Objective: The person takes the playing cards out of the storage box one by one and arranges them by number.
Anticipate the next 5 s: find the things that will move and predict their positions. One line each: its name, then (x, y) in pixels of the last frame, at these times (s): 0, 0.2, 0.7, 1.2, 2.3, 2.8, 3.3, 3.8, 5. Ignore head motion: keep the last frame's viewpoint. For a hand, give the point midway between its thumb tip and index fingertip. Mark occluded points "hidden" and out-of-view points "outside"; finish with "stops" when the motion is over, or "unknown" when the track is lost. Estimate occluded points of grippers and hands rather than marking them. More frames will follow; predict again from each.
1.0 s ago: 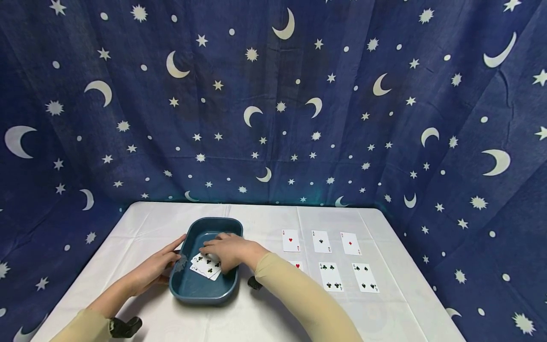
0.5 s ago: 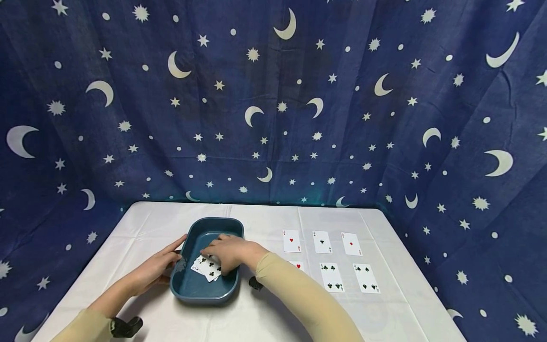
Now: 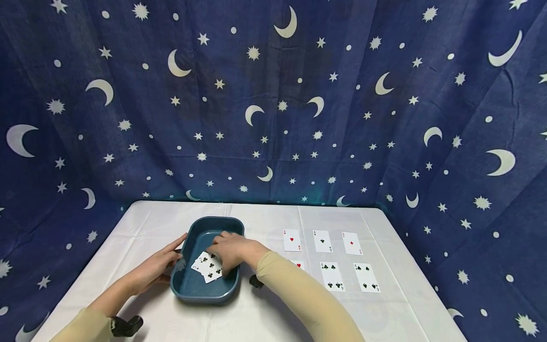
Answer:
five of clubs playing card: (212, 266) (212, 266) (211, 258) (226, 243) (287, 271) (296, 303) (301, 323) (301, 328) (300, 330)
right hand: (214, 266) (215, 268) (212, 259) (229, 245) (292, 274) (300, 307) (303, 328) (301, 333) (287, 278)

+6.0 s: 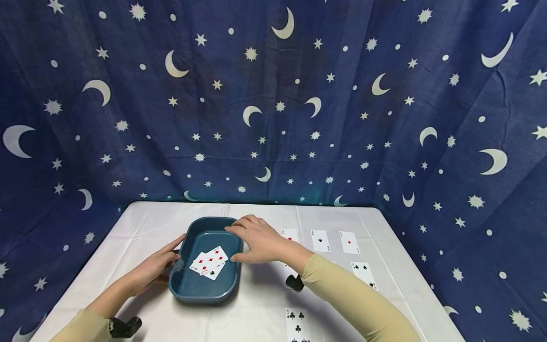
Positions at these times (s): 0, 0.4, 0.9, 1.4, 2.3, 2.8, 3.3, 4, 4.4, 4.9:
right hand: (228, 245) (214, 251) (214, 265) (211, 268) (210, 273) (210, 271) (209, 267) (209, 267) (207, 263) (219, 253)

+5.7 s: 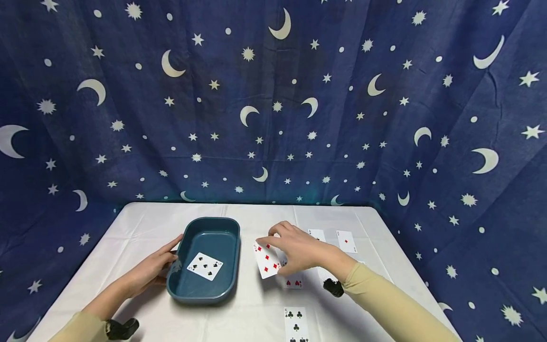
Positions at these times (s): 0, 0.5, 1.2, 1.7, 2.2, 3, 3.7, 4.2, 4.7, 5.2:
five of diamonds playing card: (268, 257) (301, 277) (334, 308) (341, 324) stops
right hand: (269, 258) (303, 277) (338, 311) (338, 329) (337, 330) (304, 271) (222, 250) (208, 271) (204, 276) (203, 269)

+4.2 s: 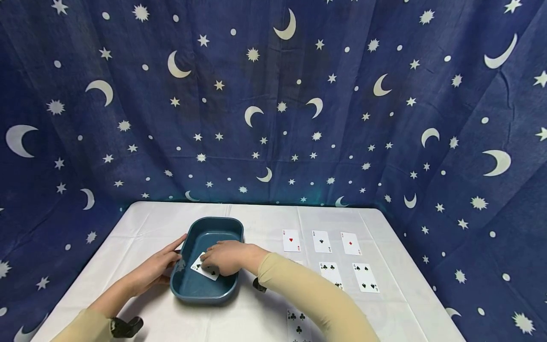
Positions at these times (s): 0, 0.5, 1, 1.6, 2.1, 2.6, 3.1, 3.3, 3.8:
five of spades playing card: (208, 266) (206, 269) (207, 268) (207, 262) (229, 250) (271, 261) (314, 277) (336, 283) (373, 315)
right hand: (211, 271) (207, 276) (207, 269) (208, 261) (230, 248) (274, 260) (317, 276) (340, 284) (375, 319)

